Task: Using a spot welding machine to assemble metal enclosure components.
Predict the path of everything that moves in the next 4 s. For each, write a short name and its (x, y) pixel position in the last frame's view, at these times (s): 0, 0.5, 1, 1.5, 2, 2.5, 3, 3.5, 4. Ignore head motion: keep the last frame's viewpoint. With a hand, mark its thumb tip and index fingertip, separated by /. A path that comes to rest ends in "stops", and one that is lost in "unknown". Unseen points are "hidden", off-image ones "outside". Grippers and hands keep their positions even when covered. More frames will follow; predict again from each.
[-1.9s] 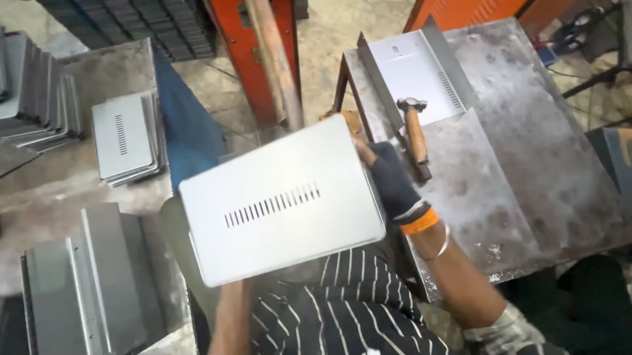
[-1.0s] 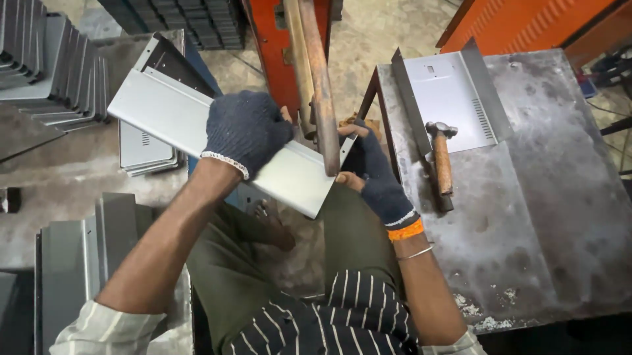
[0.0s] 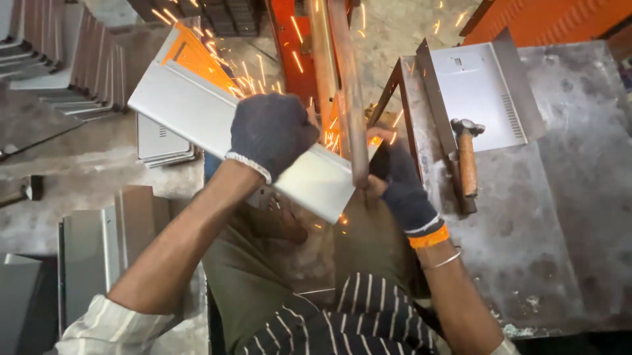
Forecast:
grey metal enclosure with vented end: (247, 133) (248, 153) (255, 145) (343, 284) outside outside (523, 239) stops
folded grey sheet-metal enclosure body: (123, 242) (123, 242) (123, 242) (123, 242) (123, 242) (123, 242) (123, 242) (112, 288) (50, 296)
left hand: (313, 117)/(297, 125) (328, 112)/(310, 110) (326, 122)/(309, 119) (344, 172)/(319, 185) (627, 346)/(570, 341) (500, 241)/(504, 225) (352, 191)/(351, 181) (151, 271)/(106, 271) (129, 277)/(120, 243)
right hand: (357, 178)/(367, 135) (430, 126)/(377, 123) (396, 153)/(383, 135) (413, 229)/(414, 161) outside (570, 186)/(585, 191) (358, 216)/(352, 201) (252, 245)/(232, 229) (188, 260)/(137, 226)

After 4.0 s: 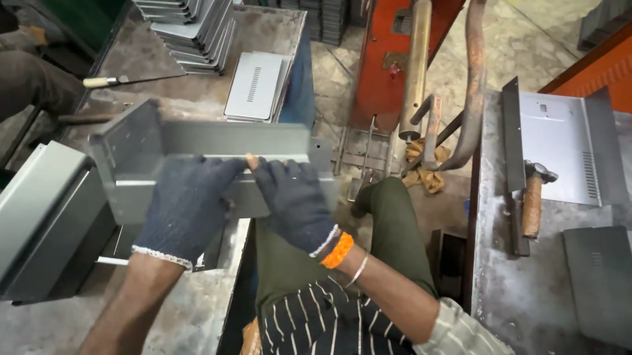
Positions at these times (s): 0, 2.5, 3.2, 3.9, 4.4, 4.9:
folded grey sheet-metal enclosure body: (212, 170) hidden (518, 147) (507, 150) (521, 130) (537, 98)
small vented metal end panel: (253, 86) (246, 75) (342, 169) (384, 172) (407, 156) (419, 124)
left hand: (232, 194)/(237, 164) (198, 100)/(236, 79) (343, 182)/(365, 192) (370, 172)/(388, 178) (422, 223)/(385, 146) (433, 200)/(398, 116)

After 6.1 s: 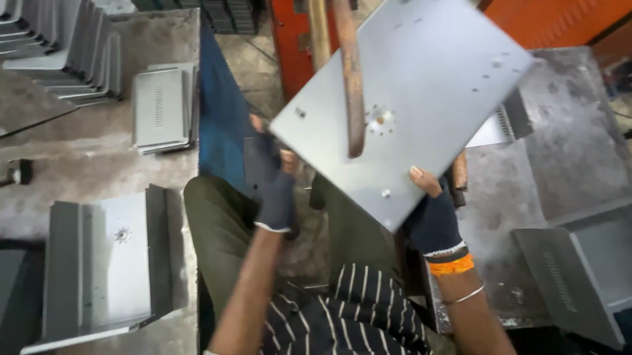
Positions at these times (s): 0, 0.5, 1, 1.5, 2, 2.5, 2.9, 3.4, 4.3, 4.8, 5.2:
folded grey sheet-metal enclosure body: (403, 104) (411, 116) (414, 98) (412, 98) (424, 93) (416, 81) (407, 79) (368, 80) (343, 79) (372, 128) (393, 151)
small vented metal end panel: (354, 168) (384, 206) (397, 194) (395, 192) hidden hidden hidden hidden (319, 172) (329, 181) (325, 151)
left hand: (289, 154)/(270, 134) (309, 172)/(323, 154) (325, 165)/(333, 151) (319, 162)/(331, 148) (324, 165)/(335, 151) (352, 182)/(344, 143) (345, 180)/(319, 139) (300, 176)/(289, 148) (257, 159)/(258, 148) (313, 155)/(290, 140) (347, 136)/(321, 99)
right hand: (418, 175)/(408, 164) (460, 166)/(448, 160) (471, 145)/(459, 146) (469, 144)/(453, 138) (476, 144)/(457, 133) (481, 117)/(458, 105) (472, 121)/(447, 116) (430, 123)/(409, 115) (393, 127)/(382, 123) (413, 157)/(409, 152) (380, 112)/(387, 121)

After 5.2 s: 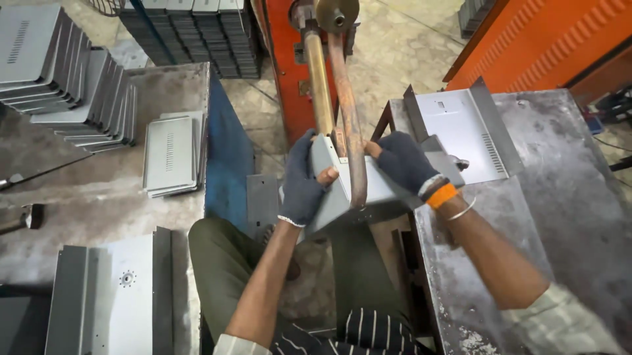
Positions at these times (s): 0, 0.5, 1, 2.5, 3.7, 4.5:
folded grey sheet-metal enclosure body: (380, 179) (425, 162) (425, 166) (419, 194) (245, 171) (248, 158)
small vented metal end panel: (316, 182) (329, 200) (329, 205) (323, 234) (356, 192) (361, 180)
left hand: (335, 168)/(310, 134) (337, 212)/(319, 156) (339, 215)/(318, 157) (267, 193)/(302, 180) (314, 166)/(300, 166) (316, 149)/(296, 158)
right hand: (366, 143)/(373, 151) (368, 146)/(389, 162) (371, 152)/(392, 168) (369, 181)/(391, 194) (343, 221)/(351, 170) (347, 203)/(359, 167)

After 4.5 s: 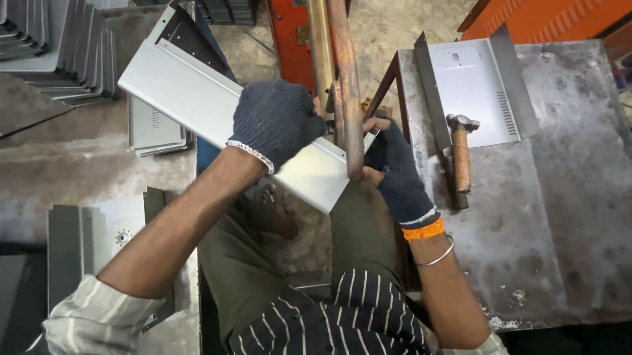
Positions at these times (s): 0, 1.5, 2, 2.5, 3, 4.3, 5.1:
folded grey sheet-metal enclosure body: (242, 118) (264, 114) (308, 221) (595, 239) outside (536, 195) (536, 195)
small vented metal end panel: (367, 146) (372, 145) (427, 227) (535, 209) (539, 202) (524, 203) (524, 203)
folded grey sheet-metal enclosure body: (104, 242) (104, 242) (104, 242) (104, 242) (104, 242) (84, 276) (172, 159)
small vented metal end panel: (155, 126) (155, 126) (155, 126) (155, 126) (155, 126) (155, 126) (147, 99)
left hand: (319, 109)/(296, 119) (334, 106)/(318, 109) (389, 201)/(362, 216) (550, 318)/(617, 303) (433, 220)/(448, 211) (137, 254)/(122, 252) (137, 109)/(120, 99)
right hand: (351, 171)/(366, 131) (379, 137)/(375, 125) (446, 167)/(414, 184) outside (563, 194)/(570, 201) (212, 251)/(198, 232) (258, 202)/(284, 156)

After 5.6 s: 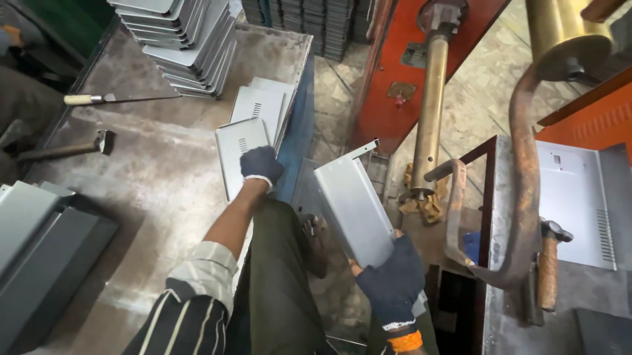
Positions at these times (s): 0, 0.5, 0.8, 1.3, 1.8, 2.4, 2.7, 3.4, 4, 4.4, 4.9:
folded grey sheet-metal enclosure body: (357, 212) (371, 294) hidden outside (631, 334) (591, 292) (591, 293) outside outside outside outside
small vented metal end panel: (244, 153) (200, 225) (241, 221) (339, 209) (353, 227) (380, 228) (379, 219) (405, 204) (411, 191) (407, 205) (414, 280)
left hand: (279, 162)/(271, 158) (224, 216)/(246, 200) (257, 241)/(289, 231) (360, 247)/(390, 242) (367, 245)/(383, 262) (390, 238)/(410, 243) (396, 239)/(417, 235) (474, 319)/(426, 207) (475, 305)/(432, 194) (452, 297)/(426, 204) (407, 246)/(412, 207)
right hand: (354, 260)/(398, 232) (347, 270)/(400, 237) (443, 308)/(526, 267) outside (535, 325)/(522, 296) (507, 323)/(511, 305) (498, 314)/(498, 295) (570, 282)/(542, 254) (559, 270)/(538, 247) (568, 280)/(548, 259) (585, 303)/(566, 275)

